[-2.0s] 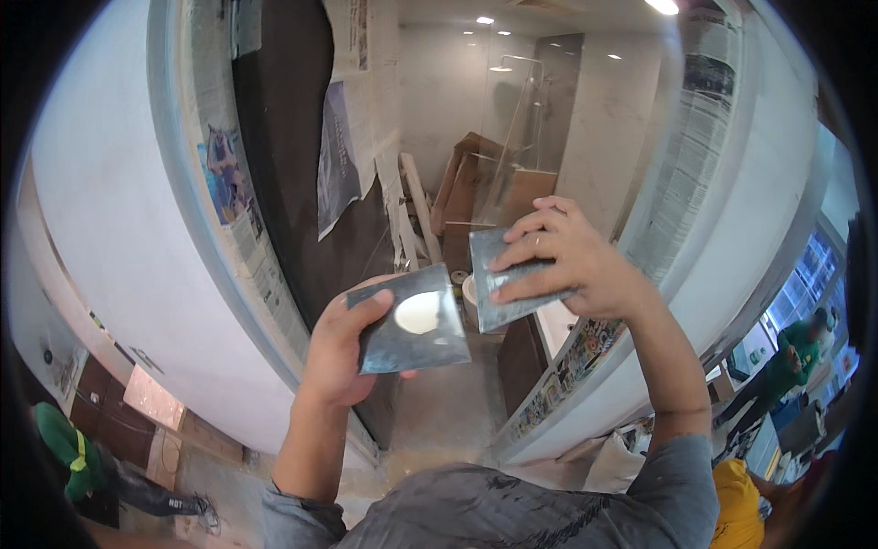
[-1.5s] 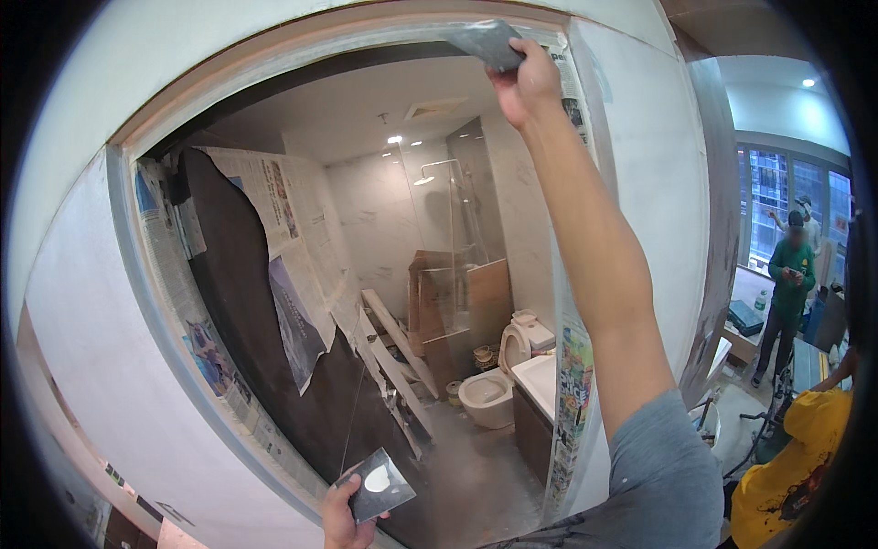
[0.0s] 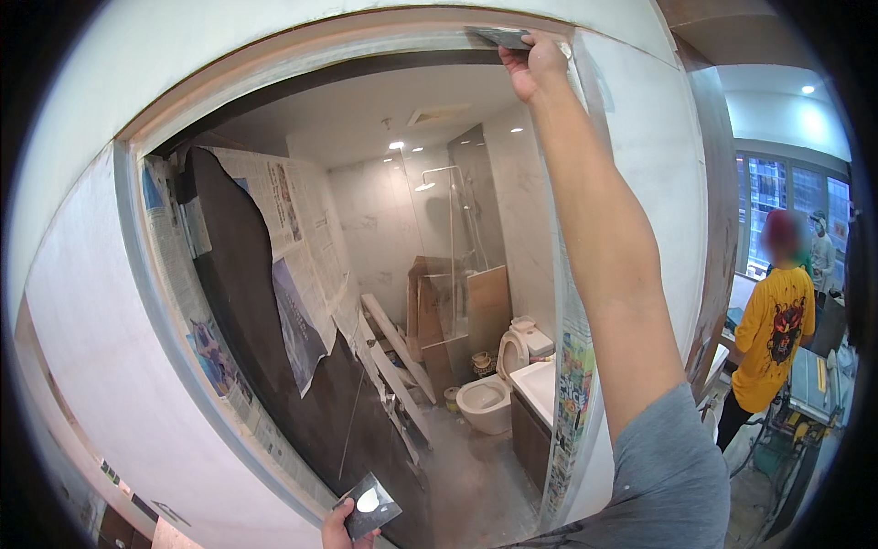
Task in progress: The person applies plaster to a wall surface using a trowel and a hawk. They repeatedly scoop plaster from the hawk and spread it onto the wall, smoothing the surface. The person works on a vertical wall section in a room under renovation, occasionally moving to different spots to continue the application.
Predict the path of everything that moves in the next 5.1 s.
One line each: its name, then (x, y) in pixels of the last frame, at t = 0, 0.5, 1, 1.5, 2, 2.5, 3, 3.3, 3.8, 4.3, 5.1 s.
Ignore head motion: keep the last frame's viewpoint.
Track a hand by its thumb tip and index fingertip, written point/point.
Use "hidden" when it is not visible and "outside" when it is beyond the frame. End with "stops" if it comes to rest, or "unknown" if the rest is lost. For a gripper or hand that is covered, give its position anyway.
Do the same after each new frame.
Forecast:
rectangular metal putty scraper: (368, 506) (364, 512) (369, 504) (354, 426) (365, 431) (381, 462) (377, 473) (387, 478) (372, 466) (370, 484) (373, 492)
rectangular metal putty scraper: (499, 37) (498, 22) (562, 12) (465, 387) (413, 432) (410, 445) (423, 405) (418, 424) (510, 125) (490, 38) (518, 17)
left hand: (349, 501)/(361, 490) (347, 508)/(358, 496) (352, 501)/(364, 490) (326, 435)/(334, 407) (358, 465)/(344, 424) (346, 459)/(365, 434) (342, 465)/(364, 442) (360, 462)/(383, 446) (348, 457)/(361, 448) (351, 481)/(360, 474) (353, 490)/(361, 485)
right hand: (523, 35)/(519, 33) (516, 8)/(510, 7) (583, 9)/(577, 8) (479, 387)/(470, 349) (424, 424)/(411, 393) (440, 464)/(420, 446) (452, 417)/(412, 422) (447, 427)/(418, 444) (545, 123)/(530, 104) (520, 36)/(515, 35) outside

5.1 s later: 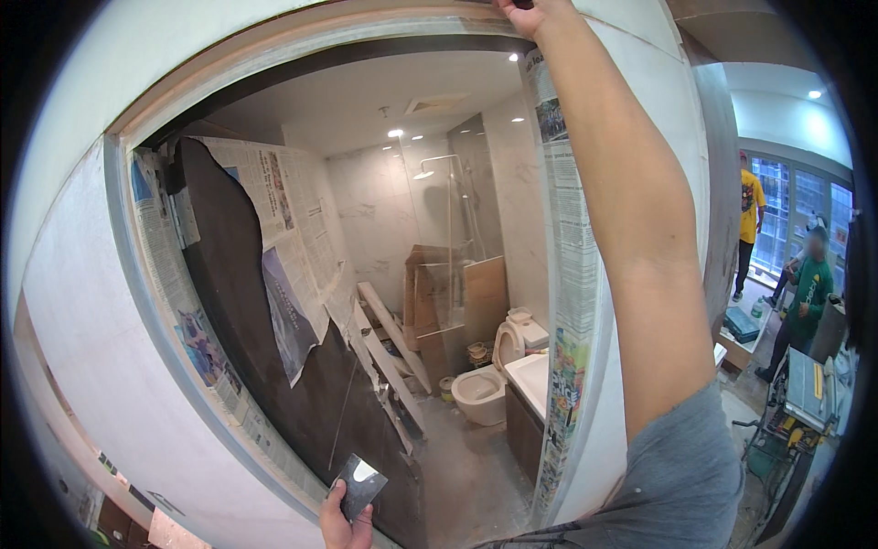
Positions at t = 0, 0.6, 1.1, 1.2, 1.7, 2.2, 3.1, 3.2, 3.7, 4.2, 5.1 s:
rectangular metal putty scraper: (358, 486) (356, 484) (349, 489) (350, 488) (348, 490) (354, 489) (345, 476) (360, 450) (369, 437) (385, 436) (363, 468)
rectangular metal putty scraper: (513, 3) (507, 22) (507, 15) (513, 10) (555, 9) (498, 18) (482, 167) (448, 300) (416, 386) (435, 386) (516, 22)
left hand: (339, 483)/(347, 478) (338, 480)/(347, 475) (331, 486)/(339, 481) (332, 485)/(340, 481) (332, 487)/(340, 483) (337, 486)/(348, 480) (321, 472)/(333, 459) (334, 444)/(346, 427) (339, 426)/(361, 408) (366, 414)/(386, 404) (349, 460)/(360, 445)
right hand: outside (532, 20)/(530, 15) outside outside outside (517, 12)/(508, 5) (508, 165)/(515, 133) (466, 315)/(471, 258) (449, 392)/(404, 397) (476, 384)/(436, 415) (539, 20)/(537, 19)

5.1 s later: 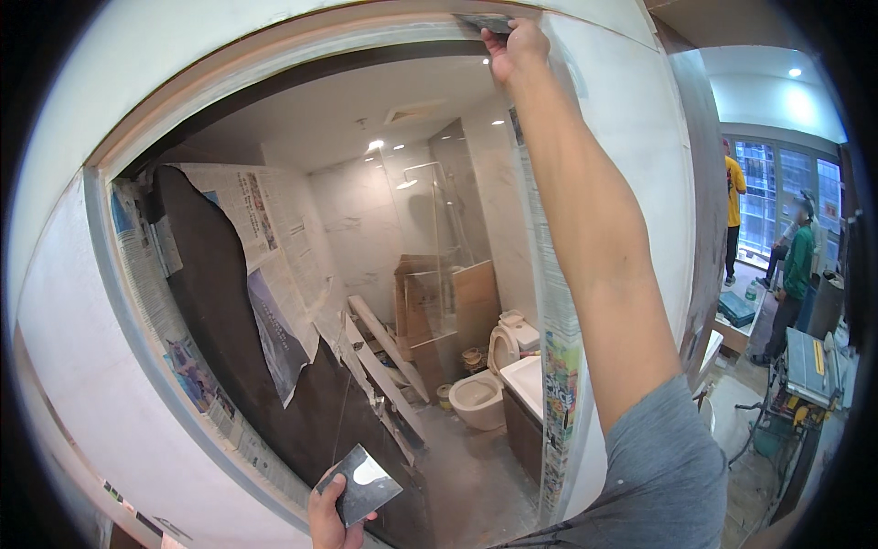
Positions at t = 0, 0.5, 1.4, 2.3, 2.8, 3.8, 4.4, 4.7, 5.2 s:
rectangular metal putty scraper: (359, 484) (360, 485) (360, 482) (354, 480) (357, 425) (380, 439) (351, 465) (339, 486) (332, 492)
rectangular metal putty scraper: (487, 23) (510, 12) (478, 19) (457, 181) (429, 373) (425, 386) (518, 43) (510, 26) (510, 15)
left hand: (344, 477)/(355, 461) (345, 479)/(357, 463) (344, 475)/(357, 461) (340, 474)/(352, 461) (331, 424)/(342, 415) (360, 418)/(380, 408) (333, 456)/(346, 446) (324, 476)/(334, 464) (315, 485)/(325, 476)
right hand: (511, 20)/(508, 19) outside (502, 17)/(496, 10) outside (447, 395)/(444, 359) (461, 384)/(426, 415) (539, 43)/(535, 38) (532, 21)/(529, 22) (535, 7)/(520, 6)

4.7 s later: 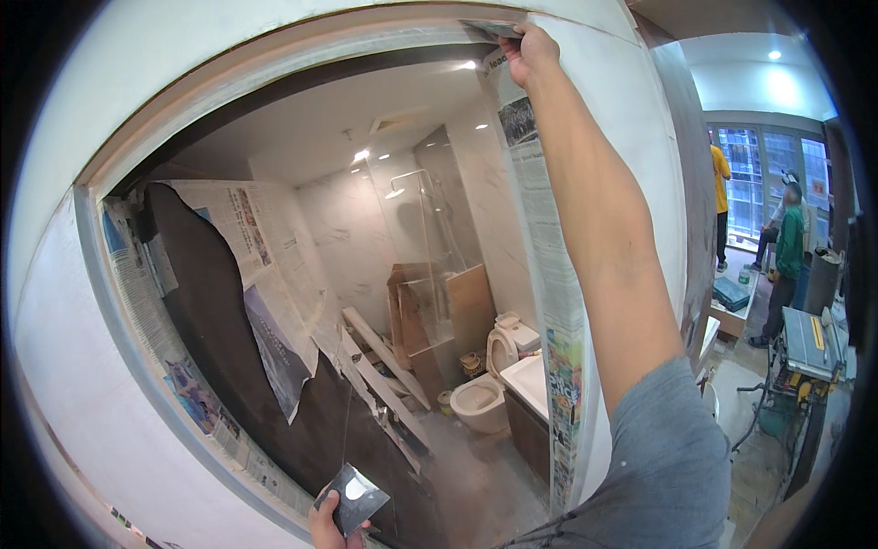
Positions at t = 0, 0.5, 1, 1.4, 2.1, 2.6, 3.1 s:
rectangular metal putty scraper: (351, 500) (345, 507) (342, 506) (348, 503) (350, 510) (374, 460) (391, 431)
rectangular metal putty scraper: (494, 29) (493, 18) (511, 6) (503, 37) (502, 16) (476, 210) (416, 390)
left hand: (336, 490)/(345, 478) (327, 501)/(336, 491) (325, 502)/(334, 491) (332, 498)/(340, 488) (330, 503)/(341, 494) (351, 455)/(363, 440) (360, 422)/(381, 406)
right hand: (515, 23)/(511, 24) (517, 10)/(502, 9) outside (527, 31)/(523, 29) (523, 4)/(510, 2) (506, 213)/(506, 173) (446, 412)/(412, 404)

